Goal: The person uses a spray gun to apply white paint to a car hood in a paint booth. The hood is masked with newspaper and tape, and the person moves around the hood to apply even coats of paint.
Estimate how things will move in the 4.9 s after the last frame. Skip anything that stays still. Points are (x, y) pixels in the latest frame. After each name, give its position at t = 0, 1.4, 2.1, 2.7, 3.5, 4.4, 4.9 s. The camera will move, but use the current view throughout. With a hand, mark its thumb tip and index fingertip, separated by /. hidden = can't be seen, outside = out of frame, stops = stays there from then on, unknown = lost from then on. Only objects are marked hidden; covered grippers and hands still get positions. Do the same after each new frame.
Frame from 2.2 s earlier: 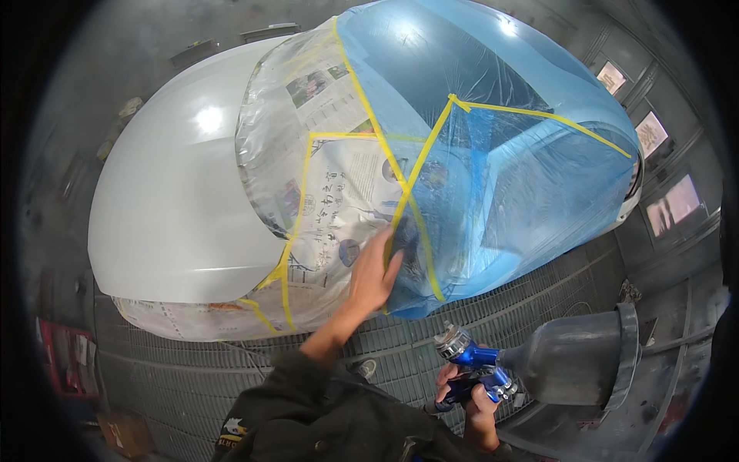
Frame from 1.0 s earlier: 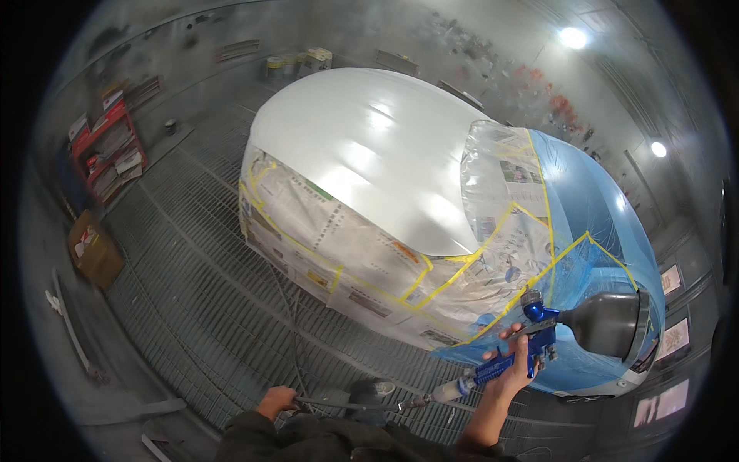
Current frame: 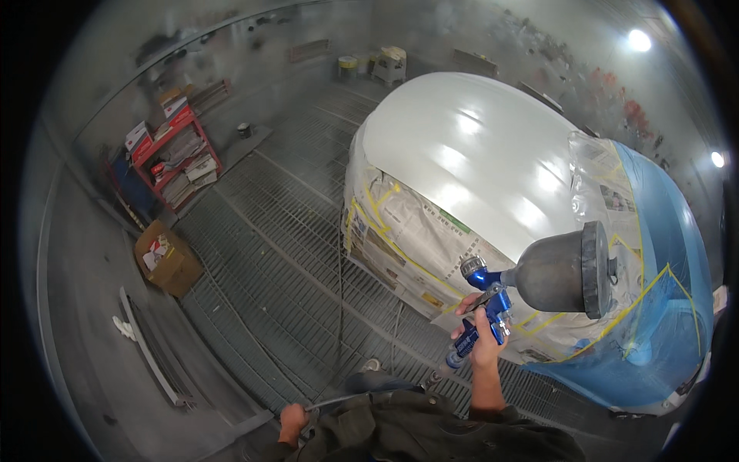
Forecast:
blue spray gun with gray paint cup: (510, 283) (395, 361) (420, 369) (448, 385) (434, 425) (415, 404) (430, 409)
gray air hose: (335, 401) (271, 352) (282, 353) (283, 352) (271, 350) (270, 343) (276, 350)
left hand: (309, 412)/(302, 412) (256, 347)/(253, 344) (268, 350)/(267, 348) stops
right hand: (479, 308)/(478, 295) (352, 367)/(367, 350) (373, 370)/(395, 349) (402, 385)/(418, 372) (395, 417)/(411, 406) (371, 400)/(407, 382) (383, 404)/(407, 390)

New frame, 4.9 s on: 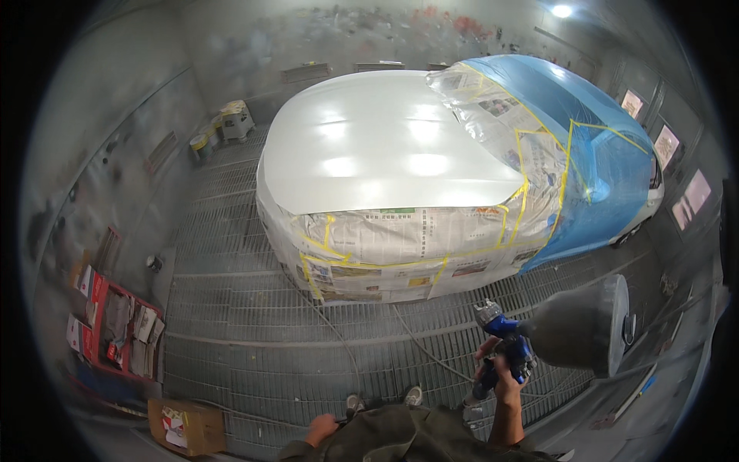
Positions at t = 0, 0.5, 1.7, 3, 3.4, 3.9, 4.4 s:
blue spray gun with gray paint cup: (525, 331) (525, 323) (555, 336) (506, 334) (504, 270) (509, 246) (532, 256)
gray air hose: (344, 420) (354, 418) (347, 416) (365, 419) (394, 405) (417, 385) (404, 375)
left hand: (338, 424)/(334, 424) (346, 425)/(340, 426) (340, 422)/(336, 421) (321, 420)/(314, 420) (348, 413)/(340, 416) (376, 394)/(368, 398) (357, 370)/(343, 374)
right hand: (497, 359)/(497, 339) (503, 349)/(501, 334) (535, 353)/(530, 345) (484, 345)/(483, 338) (490, 278)/(491, 275) (498, 254)/(499, 251) (519, 260)/(519, 259)

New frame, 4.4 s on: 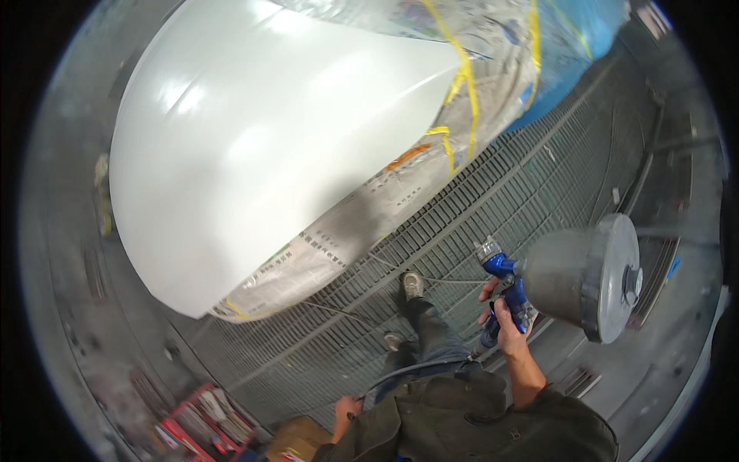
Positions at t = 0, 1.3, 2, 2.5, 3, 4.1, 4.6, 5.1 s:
blue spray gun with gray paint cup: (522, 274) (346, 458) outside outside outside outside outside outside
gray air hose: (410, 368) (348, 420) (344, 456) (337, 461) (345, 455) outside stops
left hand: (365, 398)/(357, 404) (340, 431)/(337, 431) (319, 455)/(320, 461) outside (327, 458)/(329, 461) outside outside outside
right hand: (497, 302)/(498, 277) outside/(339, 458) outside outside outside outside outside outside

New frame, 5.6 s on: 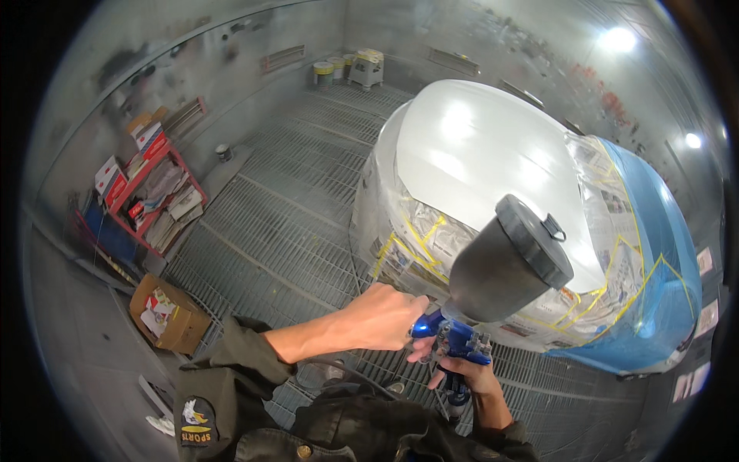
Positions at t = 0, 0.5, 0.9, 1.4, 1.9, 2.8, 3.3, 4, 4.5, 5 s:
blue spray gun with gray paint cup: (460, 314) (513, 280) (443, 203) (403, 174) (465, 250) (464, 286) (454, 268) (457, 225) (531, 276) (564, 392)
gray air hose: (352, 373) (387, 385) (344, 386) (339, 385) (391, 392) (419, 390) (404, 385) (377, 390) (371, 397) (371, 397)
left hand: (410, 329)/(408, 316) (391, 343)/(390, 334) (311, 393)/(310, 390) (298, 394)/(294, 393) (332, 361)/(335, 358) (471, 326)/(488, 308) (458, 326)/(465, 307) (333, 378)/(336, 378) (311, 388)/(308, 385) (321, 382)/(316, 375)
right hand: (441, 358)/(428, 335) (495, 323)/(480, 308) (423, 244)/(419, 240) (387, 214)/(386, 219) (450, 295)/(439, 267) (443, 334)/(437, 333) (442, 313)/(436, 305) (442, 273)/(434, 263) (499, 320)/(492, 303) (534, 403)/(541, 392)

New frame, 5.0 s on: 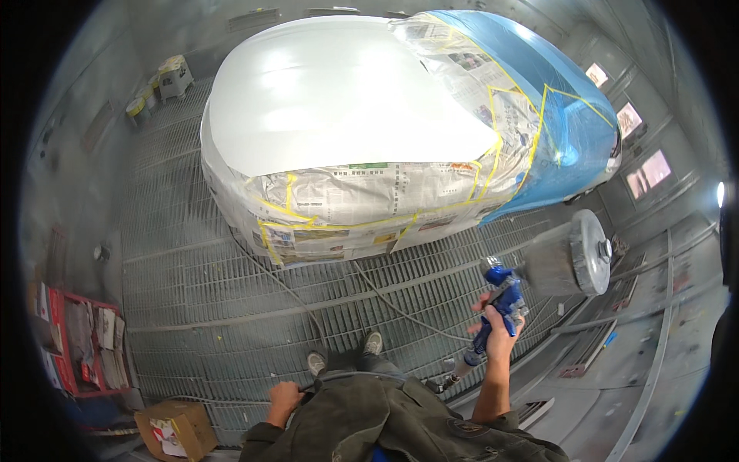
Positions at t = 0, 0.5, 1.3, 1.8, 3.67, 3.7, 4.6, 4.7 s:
blue spray gun with gray paint cup: (516, 280) (538, 302) (489, 286) (484, 286) (225, 157) (221, 152) (181, 74) (180, 71)
gray air hose: (352, 374) (331, 373) (316, 385) (332, 386) (229, 339) (226, 335) (163, 245) (164, 239)
left hand: (305, 394)/(296, 391) (294, 389)/(290, 387) (304, 399)/(294, 400) (310, 401)/(300, 400) (197, 406)/(198, 416) (195, 403)/(197, 413) (125, 297)/(127, 306) (125, 289)/(125, 297)
right hand: (490, 308)/(490, 293) (510, 321)/(514, 309) (464, 316)/(466, 301) (461, 317)/(460, 304) (215, 188)/(221, 180) (211, 183)/(217, 175) (171, 91)/(178, 90) (171, 88)/(177, 87)

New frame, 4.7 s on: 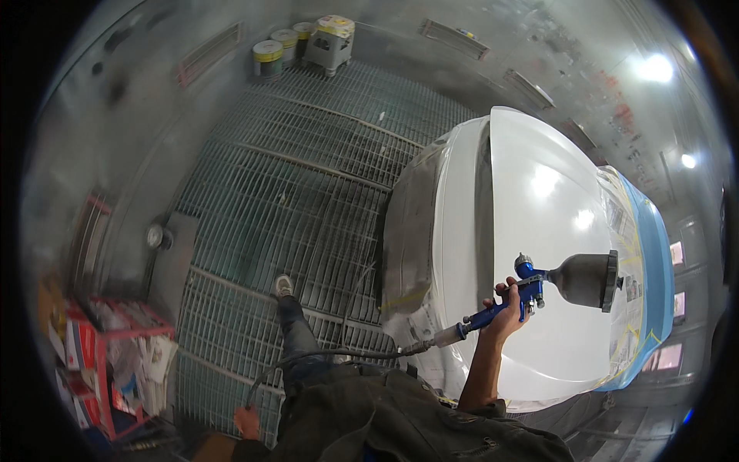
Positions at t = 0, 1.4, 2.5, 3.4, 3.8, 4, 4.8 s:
blue spray gun with gray paint cup: (545, 280) (507, 87) (508, 61) (541, 70) (554, 82) (563, 92) (560, 77)
gray air hose: (318, 352) (336, 140) (394, 83) (459, 97) (481, 104) (491, 113) (536, 131)
left hand: (250, 403)/(251, 415) (272, 120)/(265, 121) (366, 49)/(360, 47) (443, 65)/(436, 61) (474, 80)/(467, 76) (484, 86)/(477, 82) (552, 125)/(550, 122)
right hand: (515, 288)/(515, 280) (491, 87)/(495, 91) (498, 61)/(502, 65) (535, 71)/(537, 74) (548, 83)/(549, 86) (558, 92)/(559, 96) (559, 81)/(559, 83)

